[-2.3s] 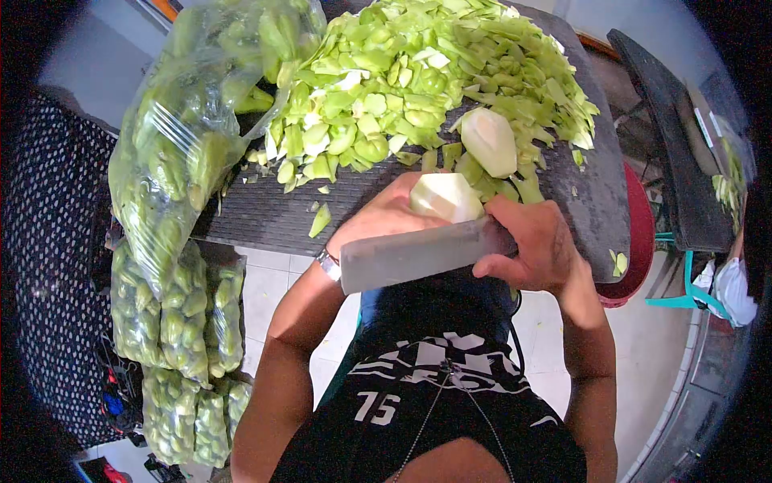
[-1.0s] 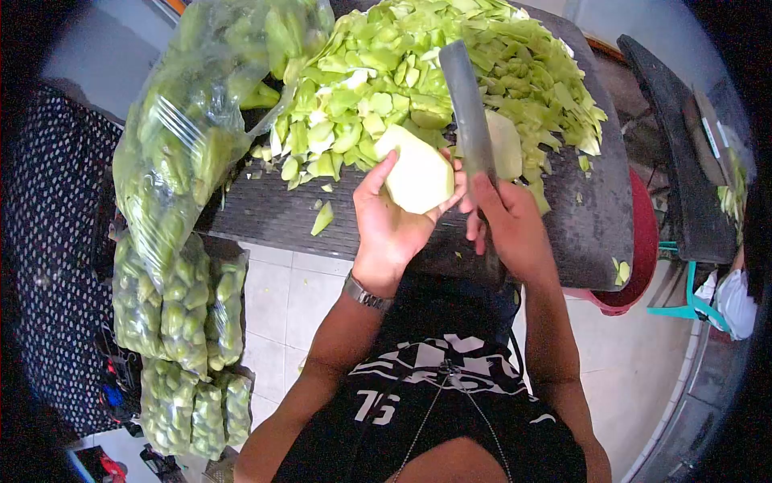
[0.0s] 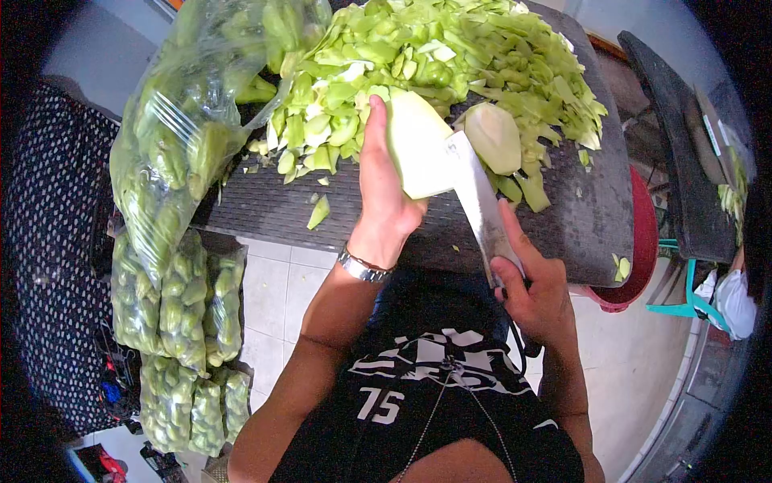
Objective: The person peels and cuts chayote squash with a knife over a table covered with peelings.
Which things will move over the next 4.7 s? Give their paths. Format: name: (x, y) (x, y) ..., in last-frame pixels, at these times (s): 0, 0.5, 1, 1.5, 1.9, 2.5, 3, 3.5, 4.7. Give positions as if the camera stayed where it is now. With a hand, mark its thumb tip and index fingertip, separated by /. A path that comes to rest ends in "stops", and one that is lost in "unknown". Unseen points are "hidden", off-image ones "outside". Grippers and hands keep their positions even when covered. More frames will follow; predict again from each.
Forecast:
large kitchen knife: (485, 223) (489, 223) (483, 229) (465, 212) (450, 199) (439, 191) (434, 184) (458, 184) (471, 212)
peeled chayote half: (419, 145) (431, 147) (446, 157) (421, 144) (409, 135) (417, 150) (418, 153) (416, 144) (404, 145)
left hand: (368, 99)/(414, 104) (391, 101)/(433, 110) (393, 115)/(462, 126) (364, 110)/(425, 107) (343, 114)/(404, 104) (347, 133)/(412, 119) (359, 141)/(406, 122) (360, 117)/(404, 107) (355, 109)/(412, 101)
right hand: (504, 261)/(506, 203) (504, 263)/(504, 204) (495, 265)/(494, 207) (516, 239)/(497, 188) (512, 259)/(478, 213) (501, 247)/(468, 197) (493, 248)/(463, 195) (504, 245)/(490, 194) (487, 236)/(480, 256)

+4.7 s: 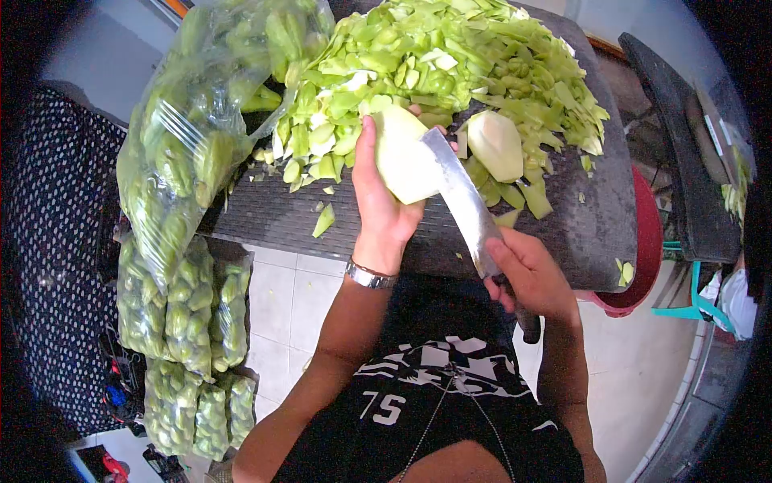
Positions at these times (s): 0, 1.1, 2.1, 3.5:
large kitchen knife: (473, 220) (462, 224) (492, 162) (472, 229)
peeled chayote half: (407, 155) (412, 157) (389, 168) (411, 151)
left hand: (358, 119)/(414, 111) (369, 127)/(421, 130) (355, 140)/(393, 132) (371, 112)/(417, 119)
right hand: (489, 244)/(482, 264) (479, 230)/(468, 256) (514, 198)/(523, 199) (493, 250)/(488, 269)

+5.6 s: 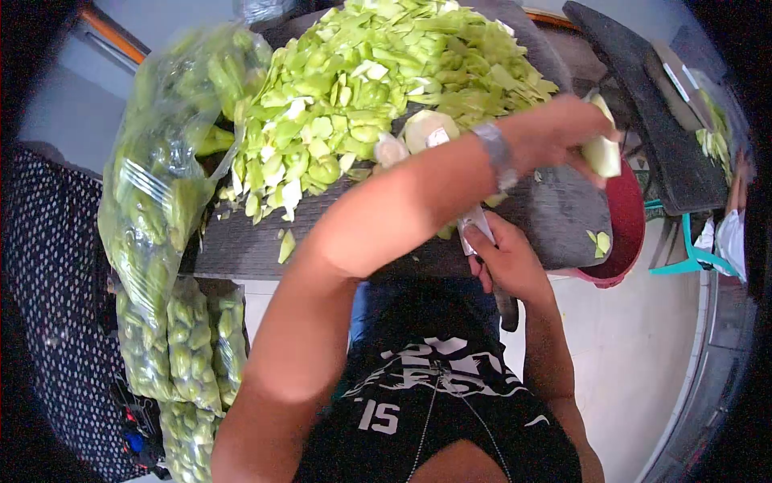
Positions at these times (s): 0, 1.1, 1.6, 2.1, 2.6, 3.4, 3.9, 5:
large kitchen knife: (475, 226) (546, 208) (377, 217) (379, 184) (447, 153) (440, 227) (431, 224) (392, 204)
peeled chayote half: (428, 130) (432, 159) (378, 162) (393, 181) (358, 179) (352, 180) (358, 179) (346, 164)
left hand: (623, 143)/(615, 143) (404, 161)/(437, 146) (349, 124)/(383, 127) (370, 146)/(370, 143) (318, 152)/(359, 137) (317, 153)/(362, 137) (326, 139)/(374, 136) (305, 143)/(352, 126)
right hand: (467, 232)/(469, 241) (534, 236)/(529, 200) (388, 261)/(420, 144) (399, 215)/(420, 152) (463, 156)/(439, 178) (460, 259)/(453, 204) (448, 261)/(444, 206) (465, 257)/(417, 217)

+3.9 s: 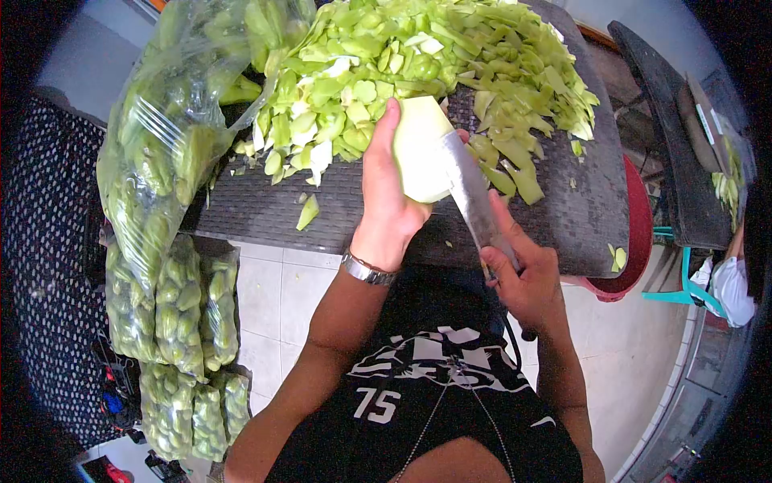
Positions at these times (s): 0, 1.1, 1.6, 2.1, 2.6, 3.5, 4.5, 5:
large kitchen knife: (478, 211) (444, 184) (444, 190) (500, 148) (509, 221) (510, 187) (480, 205) (508, 110)
peeled chayote half: (423, 150) (406, 132) (400, 135) (404, 144) (594, 115) hidden hidden hidden
whole green chayote: hidden hidden hidden hidden hidden hidden (303, 90) (305, 158)
left hand: (387, 102)/(437, 109) (358, 102)/(410, 95) (348, 110)/(400, 99) (356, 115)/(404, 106) (600, 119)/(597, 123) (247, 84)/(245, 78) (318, 115)/(282, 87) (336, 185)/(314, 149)
right hand: (489, 252)/(495, 195) (508, 250)/(472, 202) (504, 255)/(465, 207) (520, 220)/(515, 167) (514, 203)/(505, 187) (510, 206)/(512, 180) (526, 236)/(536, 235) (543, 140)/(550, 129)

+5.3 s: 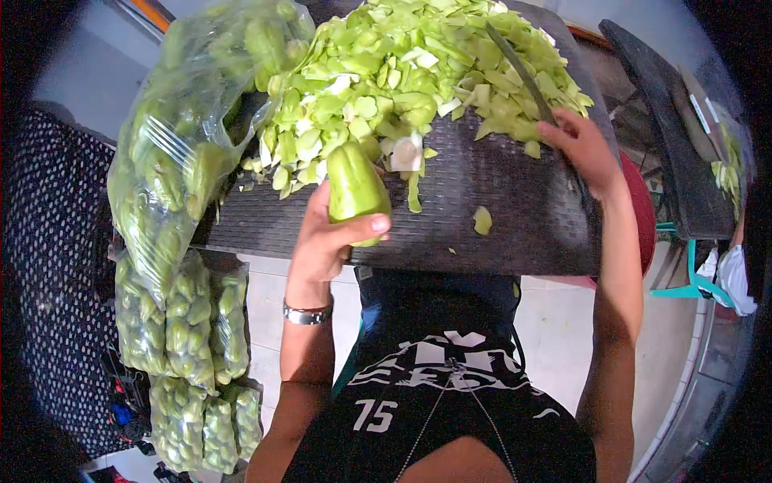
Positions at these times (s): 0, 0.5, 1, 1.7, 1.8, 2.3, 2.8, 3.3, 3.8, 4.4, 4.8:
large kitchen knife: (531, 87) (463, 191) (441, 204) (505, 124) (506, 123) (498, 133) (447, 208) (522, 116) (449, 200) (470, 191) (499, 130)
whole green chayote: (357, 191) (442, 191) (449, 179) (418, 176) (388, 156) (429, 177) (456, 174) (436, 199) (417, 176) (440, 202) (404, 184)
left hand: (385, 225)/(377, 173) (455, 223)/(439, 180) (459, 220)/(440, 170) (371, 142)/(426, 148) (326, 139)/(398, 119) (422, 162)/(440, 161) (483, 222)/(453, 148) (464, 245)/(442, 167) (417, 190)/(408, 144) (458, 243)/(450, 179) (410, 207)/(412, 137)
right hand: (542, 126)/(543, 121) (480, 226)/(511, 208) (456, 235)/(506, 200) (527, 144)/(532, 162) (527, 143)/(531, 162) (522, 164)/(538, 187) (462, 231)/(511, 203) (538, 137)/(550, 152) (474, 223)/(518, 195) (483, 206)/(520, 179) (522, 155)/(545, 174)

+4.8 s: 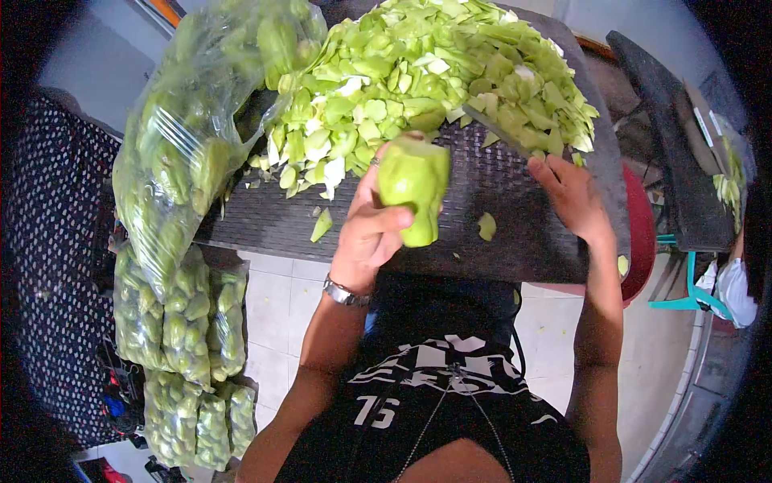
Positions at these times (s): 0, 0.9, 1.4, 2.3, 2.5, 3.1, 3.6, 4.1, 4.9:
large kitchen knife: (507, 138) (499, 134) (500, 138) (486, 173) (460, 217) (514, 138) (448, 207) (472, 182) (439, 210)
whole green chayote: (414, 187) (439, 220) (425, 176) (440, 187) (454, 184) (448, 208) (449, 193) (431, 200) (427, 186)
left hand: (420, 210)/(423, 142) (464, 255)/(436, 183) (399, 156)/(425, 149) (403, 147)/(446, 150) (428, 167)/(464, 163) (427, 182)/(464, 180) (418, 178)/(443, 172) (409, 182)/(442, 180) (398, 166)/(429, 162)
right hand: (529, 163)/(549, 183) (516, 165)/(545, 180) (523, 166)/(537, 188) (508, 202)/(533, 213) (476, 239)/(521, 225) (533, 163)/(544, 179) (463, 230)/(509, 206) (484, 203)/(523, 186) (457, 238)/(491, 205)

